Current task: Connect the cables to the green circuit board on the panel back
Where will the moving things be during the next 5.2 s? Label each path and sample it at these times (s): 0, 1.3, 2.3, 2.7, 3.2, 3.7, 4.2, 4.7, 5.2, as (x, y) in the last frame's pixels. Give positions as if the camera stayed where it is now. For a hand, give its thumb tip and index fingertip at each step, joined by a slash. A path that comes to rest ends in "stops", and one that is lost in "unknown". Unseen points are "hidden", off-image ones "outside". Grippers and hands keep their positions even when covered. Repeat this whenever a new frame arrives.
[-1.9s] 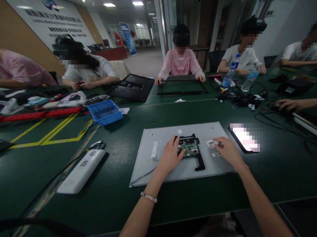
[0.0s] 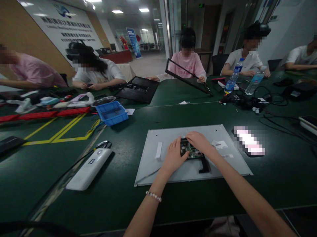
long white tape strip: (158, 150) (158, 150) (158, 150) (158, 150) (158, 150) (160, 147) (160, 152) (167, 158) (167, 159)
small white tape piece: hidden (214, 140) (205, 150) (204, 150) (205, 150) (206, 151) (206, 151) (206, 153) (206, 153)
left hand: (187, 152)/(182, 138) (188, 151)/(181, 135) (197, 155)/(201, 145) (203, 160)/(205, 153) (202, 157)/(204, 148) (160, 147)/(165, 139) (159, 144)/(161, 144) (165, 151)/(166, 148) (167, 166)/(170, 157)
right hand: (188, 139)/(186, 140) (217, 141)/(213, 136) (209, 149)/(206, 149) (207, 151)/(204, 150) (209, 149)/(206, 148) (210, 149)/(206, 149) (211, 148)/(207, 148) (207, 148)/(200, 141) (174, 176)/(171, 171)

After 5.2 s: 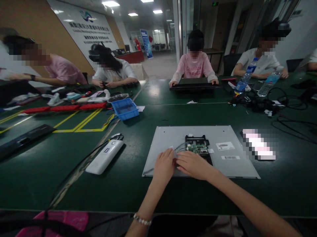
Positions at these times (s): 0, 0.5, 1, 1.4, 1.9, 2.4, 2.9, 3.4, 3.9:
long white tape strip: (173, 153) (174, 154) (175, 156) (175, 154) (174, 152) (167, 142) (166, 144) stops
small white tape piece: (211, 151) (211, 151) (211, 151) (211, 150) (212, 150) (214, 148) (217, 143) stops
small white tape tab: (190, 136) (190, 136) (190, 136) (190, 136) (190, 136) (190, 136) (190, 136) (192, 128) (190, 129)
left hand: (173, 159)/(176, 151) (173, 160)/(175, 149) (176, 160)/(176, 149) (175, 158)/(174, 148) (176, 165)/(178, 164) (167, 154)/(172, 150) (179, 146)/(180, 141) (190, 130)/(191, 132) (190, 131)/(189, 130)
right hand: (179, 168)/(176, 164) (179, 177)/(175, 166) (180, 177)/(177, 170) (201, 148)/(195, 147) (215, 152)/(210, 147) (217, 147)/(215, 146) (221, 141)/(217, 139) (219, 140)/(215, 140) (218, 141)/(215, 138)

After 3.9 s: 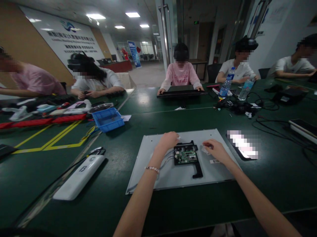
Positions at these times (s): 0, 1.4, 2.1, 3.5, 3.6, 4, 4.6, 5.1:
small white tape piece: (204, 148) (187, 138) (200, 141) (199, 141) (198, 141) (190, 140) hidden hidden
left hand: (178, 139)/(178, 139) (183, 164)/(178, 143) stops
right hand: (206, 147)/(203, 145) (186, 140)/(185, 136) (202, 141)/(200, 141) (203, 143)/(200, 143) (201, 142)/(200, 144) (191, 140)/(190, 140) (181, 145)/(180, 146) (191, 142)/(188, 141)

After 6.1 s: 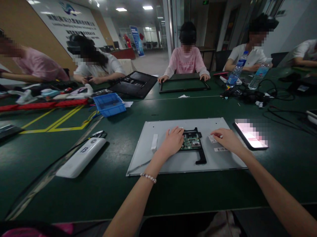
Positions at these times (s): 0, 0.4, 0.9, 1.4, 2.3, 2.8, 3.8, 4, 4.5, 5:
small white tape piece: (212, 138) (211, 138) (207, 140) (197, 157) (197, 153) (200, 146) (203, 142) stops
left hand: (182, 136)/(185, 130) (183, 136)/(185, 131) (183, 136)/(186, 130) (183, 136)/(186, 130) (181, 134)/(185, 123) (181, 134)/(187, 124) (200, 146)/(206, 143) (200, 148)/(203, 145) (194, 140)/(199, 135) (156, 140)/(159, 133)
right hand: (215, 137)/(211, 135) (215, 136)/(212, 136) (211, 139)/(208, 138) (200, 155)/(198, 154) (199, 152)/(197, 151) (203, 146)/(200, 145) (207, 142)/(204, 141) stops

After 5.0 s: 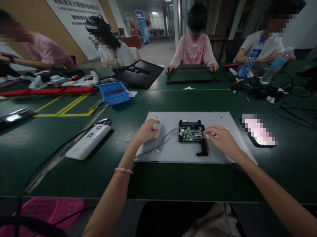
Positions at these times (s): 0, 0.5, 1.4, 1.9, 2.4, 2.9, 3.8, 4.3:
long white tape strip: (157, 130) (152, 130) (164, 138) (165, 140) (165, 139) (164, 139) (164, 139) (165, 142)
left hand: (157, 130)/(161, 123) (152, 122)/(154, 122) (161, 131)/(165, 125) (165, 138)/(167, 135) (165, 141)/(166, 133) (165, 144)/(166, 133) (166, 147)/(166, 131) (163, 132)/(164, 127)
right hand: (211, 135)/(204, 135) (211, 133)/(204, 133) (168, 160)/(166, 154) (167, 162)/(165, 154) (165, 170)/(163, 155) (166, 170)/(164, 157) (168, 166)/(164, 159) (193, 132)/(187, 129)

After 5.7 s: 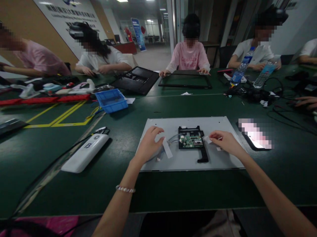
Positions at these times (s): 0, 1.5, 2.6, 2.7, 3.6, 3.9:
long white tape strip: (167, 149) (164, 141) (160, 133) stops
small white tape piece: (208, 140) (220, 134) (222, 134) (221, 133) hidden hidden
left hand: (163, 138)/(165, 134) (160, 132)/(162, 133) (187, 119)/(186, 123) (188, 120)/(185, 124) (184, 149)/(184, 123) (183, 150)/(182, 123)
right hand: (212, 140)/(210, 139) (222, 133)/(219, 131) (222, 136)/(218, 132) (222, 135)/(218, 131) (203, 149)/(200, 131) (205, 135)/(201, 126)

